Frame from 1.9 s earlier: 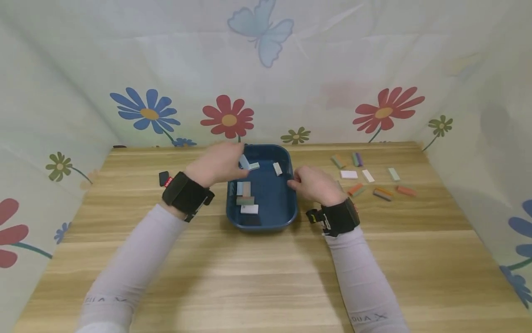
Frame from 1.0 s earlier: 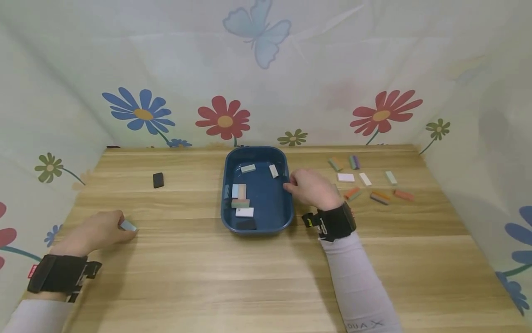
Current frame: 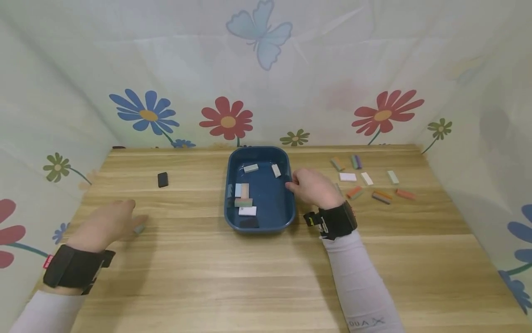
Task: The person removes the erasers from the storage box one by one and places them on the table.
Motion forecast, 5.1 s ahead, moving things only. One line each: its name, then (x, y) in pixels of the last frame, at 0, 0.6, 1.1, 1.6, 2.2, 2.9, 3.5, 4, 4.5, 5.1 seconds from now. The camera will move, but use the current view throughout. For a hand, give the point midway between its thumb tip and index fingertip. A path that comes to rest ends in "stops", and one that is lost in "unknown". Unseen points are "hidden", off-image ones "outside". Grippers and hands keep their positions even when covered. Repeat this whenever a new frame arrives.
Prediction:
narrow white eraser: (276, 170) (276, 170) (276, 170) (276, 170) (278, 171) (279, 172) (253, 159) (189, 186) (182, 198) (181, 201)
left hand: (150, 213) (210, 189) (253, 169) (274, 167) (280, 173) (281, 171) (255, 166) (198, 189) (187, 205) (185, 207)

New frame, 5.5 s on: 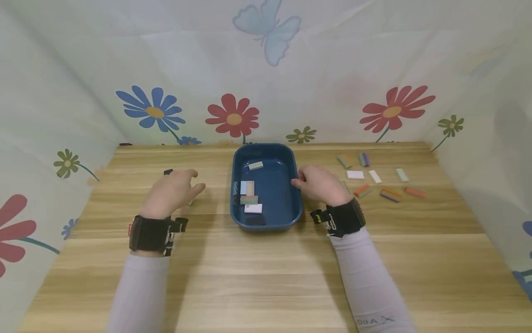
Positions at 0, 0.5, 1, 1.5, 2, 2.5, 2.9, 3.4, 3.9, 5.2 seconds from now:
pale green eraser: (255, 166) (255, 166) hidden hidden hidden (269, 160) (206, 148) (156, 187) (159, 195) hidden
left hand: (207, 179) (266, 161) (268, 161) (267, 170) (271, 170) (272, 160) (215, 152) (170, 188) (165, 197) (227, 170)

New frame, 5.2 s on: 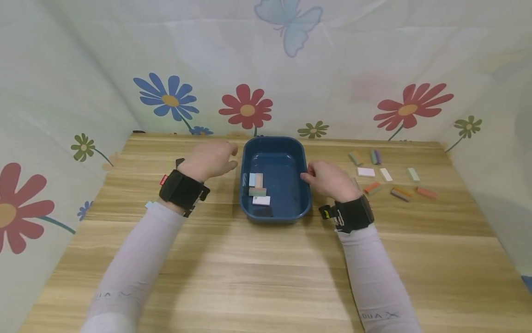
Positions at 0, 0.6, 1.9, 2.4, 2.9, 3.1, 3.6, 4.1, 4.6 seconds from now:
pale pink eraser: (258, 180) (258, 180) hidden (254, 130) hidden hidden hidden hidden hidden
left hand: (240, 161) (267, 175) (267, 180) (254, 141) (190, 155) (191, 162) (208, 169) (204, 180) (203, 179)

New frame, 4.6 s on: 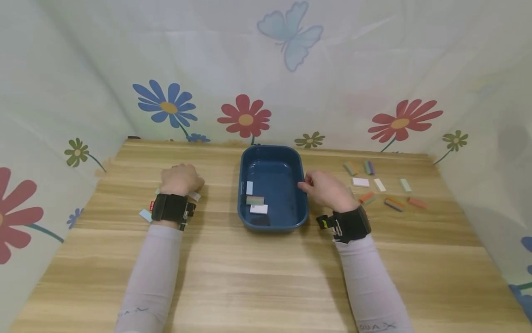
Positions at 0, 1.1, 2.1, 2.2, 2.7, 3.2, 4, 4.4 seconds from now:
light blue eraser: (249, 188) (249, 188) hidden hidden (260, 178) (227, 177) (208, 189) (210, 191)
left hand: (201, 185) (264, 179) (260, 186) (260, 186) (266, 178) (234, 179) (217, 189) (217, 190)

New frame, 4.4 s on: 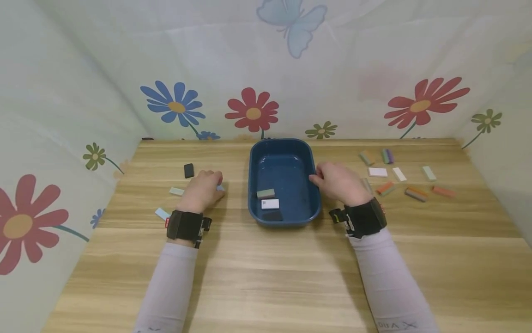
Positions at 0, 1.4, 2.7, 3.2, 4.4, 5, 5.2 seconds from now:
green and orange eraser: (265, 193) (265, 193) (275, 176) (209, 188) hidden hidden hidden
left hand: (227, 187) (274, 187) (277, 182) (223, 190) (215, 199) (278, 192) (282, 192)

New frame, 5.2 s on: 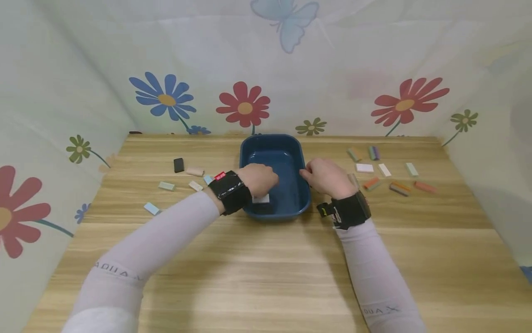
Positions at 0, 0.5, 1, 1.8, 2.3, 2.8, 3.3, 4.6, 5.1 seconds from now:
wide white eraser: (261, 199) hidden hidden (260, 163) (222, 179) (217, 195) (213, 198) hidden hidden
black eraser: (262, 210) (262, 210) (262, 210) (262, 210) (262, 210) (262, 210) (262, 210) (275, 210) (267, 187)
left hand: (274, 186) (270, 194) (272, 195) (266, 168) (230, 183) (226, 195) (229, 181) (280, 205) (274, 189)

